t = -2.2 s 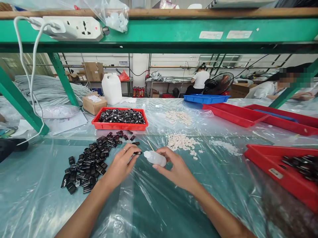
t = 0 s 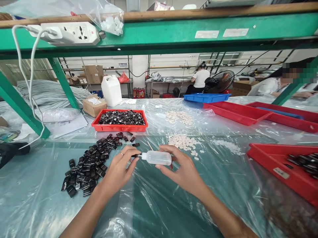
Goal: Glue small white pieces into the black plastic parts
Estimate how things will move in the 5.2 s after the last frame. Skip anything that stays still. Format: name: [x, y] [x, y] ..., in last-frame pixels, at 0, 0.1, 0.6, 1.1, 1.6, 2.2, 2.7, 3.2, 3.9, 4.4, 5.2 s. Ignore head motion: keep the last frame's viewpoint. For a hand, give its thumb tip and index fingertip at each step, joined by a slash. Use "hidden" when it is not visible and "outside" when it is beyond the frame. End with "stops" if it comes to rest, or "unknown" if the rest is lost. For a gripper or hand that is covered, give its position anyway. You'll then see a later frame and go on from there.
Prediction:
small translucent glue bottle: [158, 157] [158, 157] [159, 157] [159, 158] [161, 158] [160, 161] [161, 159] [168, 151] [163, 157] [162, 161] [162, 163]
right hand: [159, 164]/[157, 150] [160, 164]/[159, 153] [161, 163]/[161, 153] [163, 164]/[161, 154] [164, 165]/[161, 155] [165, 166]/[161, 159] [164, 167]/[162, 155] [169, 155]/[167, 147] [161, 164]/[161, 154] [162, 169]/[162, 157] [165, 167]/[162, 160]

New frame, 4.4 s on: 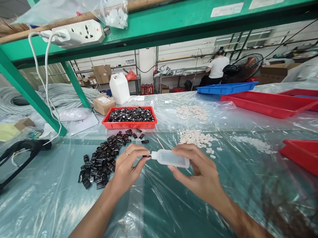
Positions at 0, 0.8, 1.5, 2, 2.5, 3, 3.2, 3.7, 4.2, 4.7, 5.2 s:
small translucent glue bottle: [170, 158] [171, 160] [170, 162] [170, 161] [171, 161] [169, 147] [158, 159] [159, 163] stops
black plastic part: [147, 156] [147, 155] [147, 156] [146, 156] [146, 156] [139, 147] [134, 144] [139, 148] [152, 162] [160, 170] [161, 171]
left hand: [148, 157]/[152, 155] [150, 157]/[152, 154] [150, 158]/[153, 154] [149, 157]/[153, 154] [149, 157]/[153, 154] [143, 149]/[143, 147] [138, 145]/[137, 144] [143, 150]/[145, 147] [156, 165]/[160, 161] [167, 171]/[167, 173] [167, 172]/[163, 178]
right hand: [172, 166]/[172, 154] [175, 164]/[171, 157] [174, 166]/[169, 160] [174, 166]/[169, 159] [174, 166]/[169, 158] [169, 154]/[173, 151] [159, 163]/[162, 161] [179, 150]/[177, 149] unknown

